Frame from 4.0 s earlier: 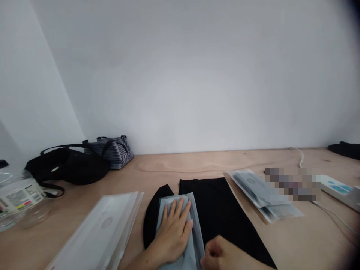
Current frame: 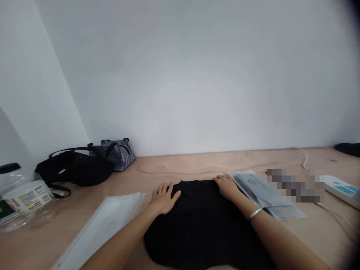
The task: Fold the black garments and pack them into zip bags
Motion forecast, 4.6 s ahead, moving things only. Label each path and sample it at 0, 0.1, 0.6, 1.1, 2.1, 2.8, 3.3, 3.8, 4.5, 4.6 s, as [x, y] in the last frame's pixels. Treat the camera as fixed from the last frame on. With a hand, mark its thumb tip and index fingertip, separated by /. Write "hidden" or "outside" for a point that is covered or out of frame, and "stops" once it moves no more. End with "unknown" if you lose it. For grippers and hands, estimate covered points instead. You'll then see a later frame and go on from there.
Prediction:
frosted zip bag: [260, 190] [260, 190] [260, 190] [260, 190] [258, 188] [186, 232] [189, 231] stops
black balaclava: [198, 199] [198, 199] [200, 221] [199, 227] [214, 225] stops
black balaclava: hidden hidden hidden hidden [258, 188] [187, 228] [189, 228] stops
left hand: [180, 191]/[172, 183] [175, 187]/[170, 182] [158, 209]/[160, 209] [184, 231]/[184, 207] [185, 228]/[184, 207] [178, 208]/[179, 201] [202, 241]/[198, 205] unknown
right hand: [221, 184]/[213, 181] [222, 184]/[215, 183] [252, 221]/[241, 219] [214, 235]/[206, 204] [242, 181]/[238, 175] [211, 217]/[201, 198] [210, 194]/[209, 196] unknown

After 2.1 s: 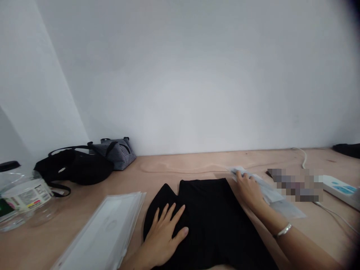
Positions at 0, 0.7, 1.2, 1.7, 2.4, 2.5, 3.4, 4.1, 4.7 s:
frosted zip bag: [259, 187] [187, 231] [191, 230] [190, 231] [190, 232] [190, 233] [191, 230] [191, 231] [176, 221]
black balaclava: [259, 187] [189, 227] [191, 227] [191, 229] [191, 229] [191, 229] [206, 215] [216, 192] [216, 192]
left hand: [186, 227]/[185, 206] [180, 207]/[181, 200] [203, 240]/[199, 205] unknown
right hand: [243, 181]/[238, 175] [212, 216]/[202, 197] [211, 194]/[210, 195] unknown

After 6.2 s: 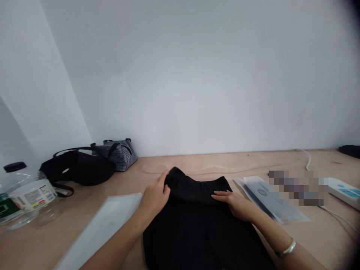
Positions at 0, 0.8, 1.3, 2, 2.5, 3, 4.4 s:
frosted zip bag: [271, 200] [271, 200] [271, 200] [271, 200] [267, 198] [240, 183] [186, 233]
black balaclava: [195, 191] [197, 199] [199, 199] [198, 225] [215, 227] stops
black balaclava: [269, 199] [269, 199] [269, 199] [269, 199] [266, 198] [239, 183] [186, 233]
left hand: [165, 187]/[168, 171] [178, 189]/[176, 179] [172, 194]/[174, 196] [191, 239]/[188, 210] unknown
right hand: [234, 207]/[211, 196] [217, 188]/[208, 184] [230, 194]/[220, 191] [205, 239]/[197, 210] [238, 188]/[239, 181] [238, 181]/[230, 168] [196, 187]/[196, 195]

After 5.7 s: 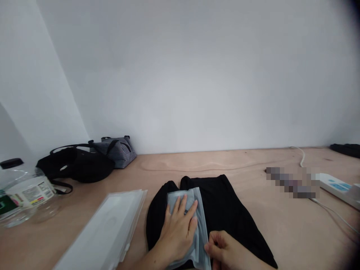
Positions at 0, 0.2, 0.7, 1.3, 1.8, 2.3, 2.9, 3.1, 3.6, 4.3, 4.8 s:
frosted zip bag: [187, 229] [187, 230] [187, 229] [188, 226] [186, 227] [185, 227] [107, 228] [104, 232] stops
black balaclava: [187, 227] [187, 227] [187, 227] [205, 205] [217, 192] [216, 191] [216, 191] [217, 191] [213, 188] [207, 189] [201, 189]
right hand: [202, 247]/[208, 255] [203, 248]/[211, 260] [209, 240]/[212, 247] unknown

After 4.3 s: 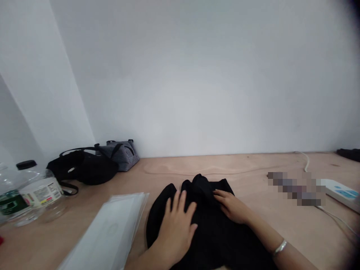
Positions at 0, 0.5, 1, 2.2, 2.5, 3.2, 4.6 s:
black balaclava: [207, 193] [201, 193] [198, 194] [195, 202] [201, 205] [199, 220] [198, 221]
left hand: [194, 224]/[196, 204] [180, 210]/[180, 196] [180, 191]/[185, 180] [173, 184]/[173, 185] [172, 204]/[172, 206] [184, 229]/[188, 212] [181, 227]/[179, 206]
right hand: [222, 205]/[211, 196] [217, 205]/[211, 193] [217, 208]/[211, 194] [220, 186]/[215, 186] [241, 201]/[237, 202] [190, 187]/[189, 183] [201, 223]/[197, 201]

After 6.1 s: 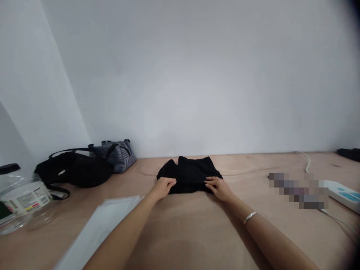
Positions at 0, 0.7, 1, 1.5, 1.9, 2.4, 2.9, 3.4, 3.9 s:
black balaclava: [189, 176] [199, 229] [199, 234] [197, 235] [195, 234] [199, 220] [192, 213] [194, 214] [198, 214]
left hand: [176, 181]/[179, 183] [190, 240]/[191, 216] [195, 265]/[190, 230] [175, 238]/[171, 216] unknown
right hand: [207, 184]/[203, 183] [213, 222]/[207, 205] [219, 237]/[210, 212] [215, 230]/[208, 212] outside [235, 209]/[220, 199] [202, 217]/[199, 201] [196, 218]/[191, 203] [182, 228]/[182, 205]

